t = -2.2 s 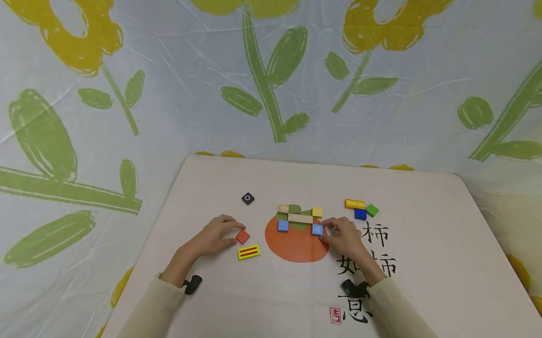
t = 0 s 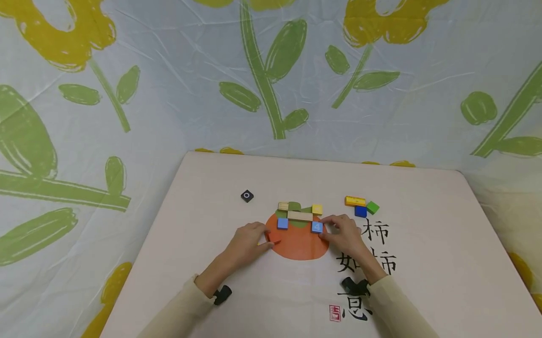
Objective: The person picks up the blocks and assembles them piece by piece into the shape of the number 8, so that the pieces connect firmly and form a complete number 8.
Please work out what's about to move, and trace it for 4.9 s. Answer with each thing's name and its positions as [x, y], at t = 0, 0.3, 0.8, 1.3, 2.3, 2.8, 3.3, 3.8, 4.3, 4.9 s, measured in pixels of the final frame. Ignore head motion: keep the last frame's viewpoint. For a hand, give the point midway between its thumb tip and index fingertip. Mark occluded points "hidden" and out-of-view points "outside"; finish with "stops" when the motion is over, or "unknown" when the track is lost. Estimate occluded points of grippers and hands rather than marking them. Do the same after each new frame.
right hand: [322, 229] [322, 229] [322, 230] [322, 230] [323, 230] [327, 229] [349, 221] [372, 211] [381, 209] [379, 210]

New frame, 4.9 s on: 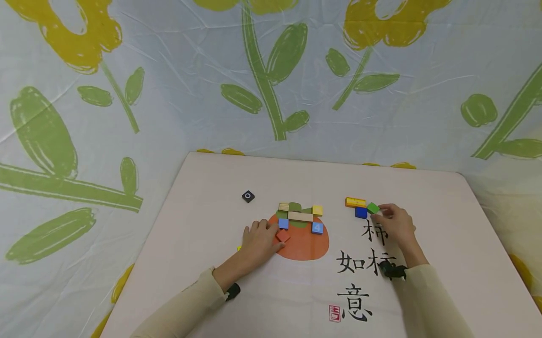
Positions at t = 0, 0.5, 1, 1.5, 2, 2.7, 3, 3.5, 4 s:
green square block: [373, 208] [375, 208] [355, 219] [338, 229] [323, 241] [318, 240] stops
right hand: [379, 211] [381, 211] [361, 221] [344, 233] [328, 244] [323, 244] stops

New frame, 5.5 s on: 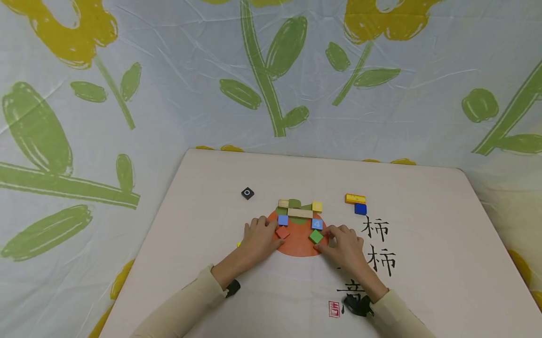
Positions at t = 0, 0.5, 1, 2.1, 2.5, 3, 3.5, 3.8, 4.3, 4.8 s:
yellow rectangular block with red stripes: hidden hidden hidden [248, 246] [248, 246] [248, 246] [253, 242] [265, 240] [285, 238] [297, 240]
left hand: [282, 236] [281, 237] [275, 237] [251, 248] [250, 250] [249, 250] [256, 246] [267, 244] [289, 240] [300, 243]

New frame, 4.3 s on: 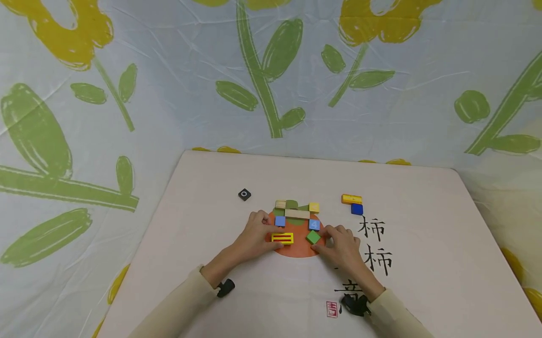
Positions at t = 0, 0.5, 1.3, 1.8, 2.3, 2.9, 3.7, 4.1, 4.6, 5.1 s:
yellow rectangular block with red stripes: [282, 238] [294, 240] stops
left hand: [286, 241] [298, 243] stops
right hand: [318, 243] [318, 243] [318, 242] [318, 242] [318, 242] [331, 232] [363, 209] [363, 212] [363, 213] [358, 208]

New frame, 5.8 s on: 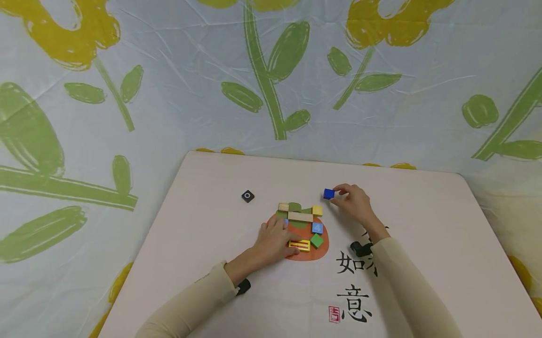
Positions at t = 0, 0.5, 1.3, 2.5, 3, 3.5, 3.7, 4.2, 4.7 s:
dark blue square block: [329, 194] [319, 195] [317, 199] stops
left hand: [303, 247] [302, 247] [302, 246] [302, 247] [302, 248] [292, 230] [278, 215] [250, 195] [248, 196]
right hand: [334, 195] [324, 195] [323, 197] stops

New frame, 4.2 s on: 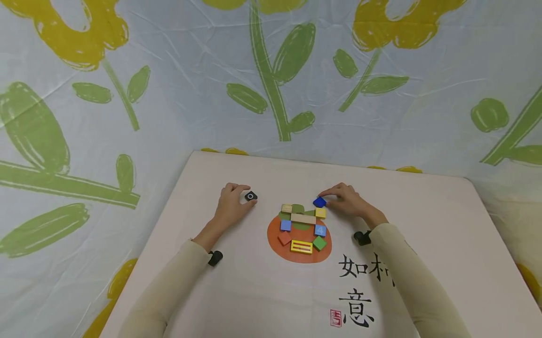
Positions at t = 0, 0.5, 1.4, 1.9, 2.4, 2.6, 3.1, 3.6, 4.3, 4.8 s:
black square block with white ring: [251, 196] [251, 196] [260, 193] [279, 193] [287, 197] stops
left hand: [253, 195] [251, 197] [262, 195] [279, 193] [288, 196] stops
right hand: [326, 201] [326, 202] [326, 201] [326, 201] [326, 201] [326, 201] [326, 201] [326, 201] [332, 197] [344, 192]

